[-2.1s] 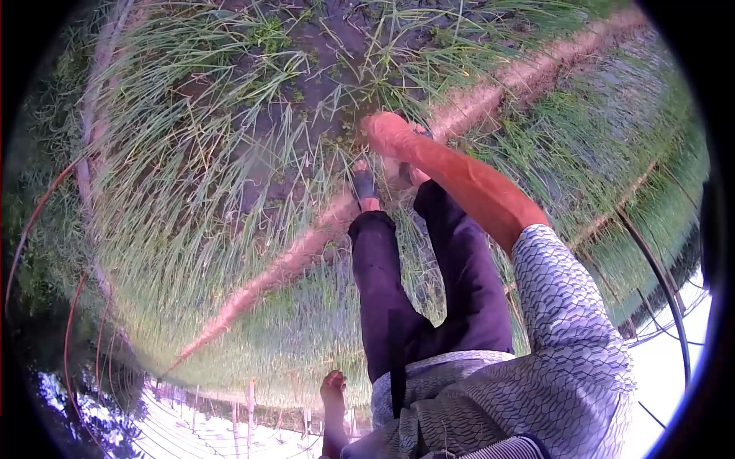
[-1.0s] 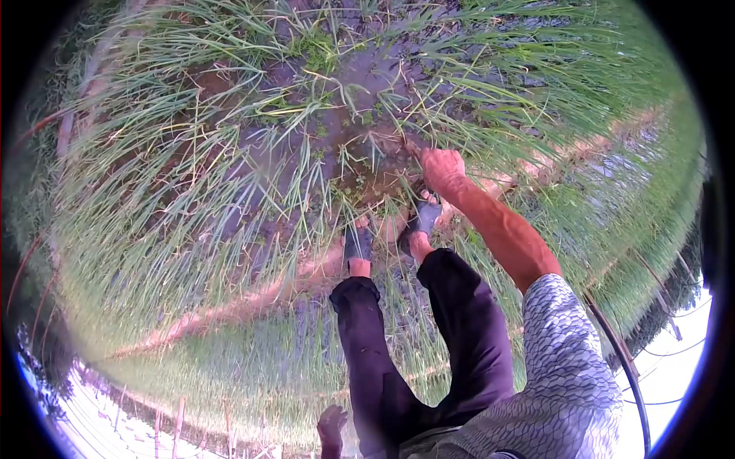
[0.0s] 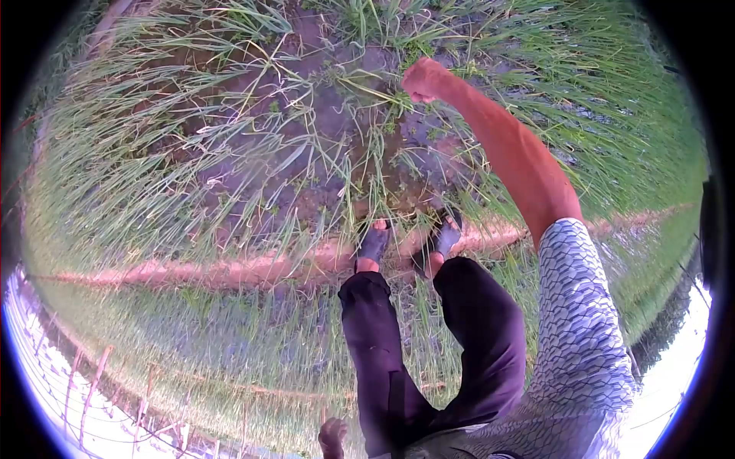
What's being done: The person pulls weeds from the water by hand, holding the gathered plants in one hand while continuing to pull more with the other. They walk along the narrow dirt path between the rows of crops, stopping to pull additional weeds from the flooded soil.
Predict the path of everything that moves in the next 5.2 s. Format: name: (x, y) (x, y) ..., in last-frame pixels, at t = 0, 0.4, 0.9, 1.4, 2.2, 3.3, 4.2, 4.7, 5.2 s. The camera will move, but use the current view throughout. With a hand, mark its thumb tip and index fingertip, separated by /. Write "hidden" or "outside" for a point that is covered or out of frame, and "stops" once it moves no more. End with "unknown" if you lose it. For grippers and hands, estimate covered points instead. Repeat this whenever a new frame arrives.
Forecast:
leafy green weed clump: (416, 67) (391, 85) (408, 68) (408, 80) hidden hidden hidden hidden hidden
right hand: (416, 93)/(414, 91) (393, 96)/(397, 91) (412, 78)/(413, 76) (412, 96)/(411, 95) unknown

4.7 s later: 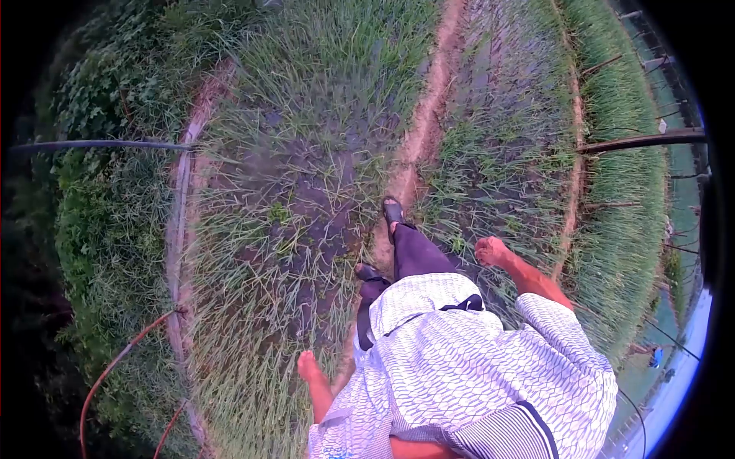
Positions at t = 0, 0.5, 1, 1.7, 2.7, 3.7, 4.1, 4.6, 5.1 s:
left hand: (308, 352)/(304, 351) (323, 242)/(317, 241) (344, 151)/(339, 151) (385, 8)/(377, 10) outside outside outside outside outside
right hand: (477, 256)/(477, 255) (517, 199)/(517, 197) (523, 182)/(522, 184) (529, 96)/(529, 97) outside outside outside outside outside

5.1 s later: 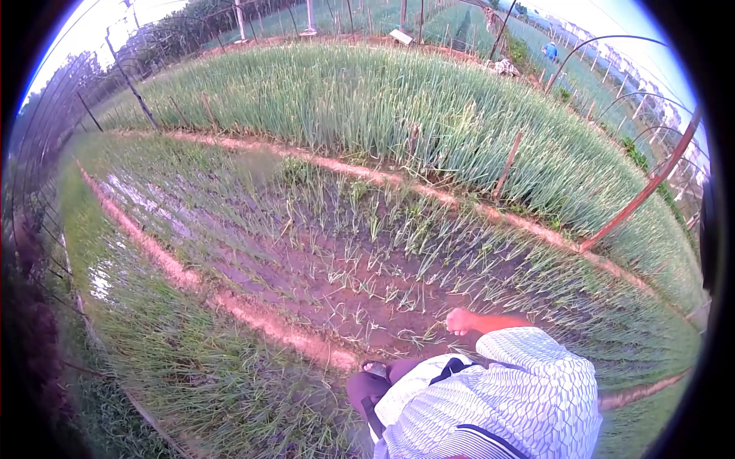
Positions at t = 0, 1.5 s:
left hand: (361, 376)/(366, 380) (216, 398)/(218, 400)
right hand: (449, 332)/(451, 332) (283, 274)/(285, 276)

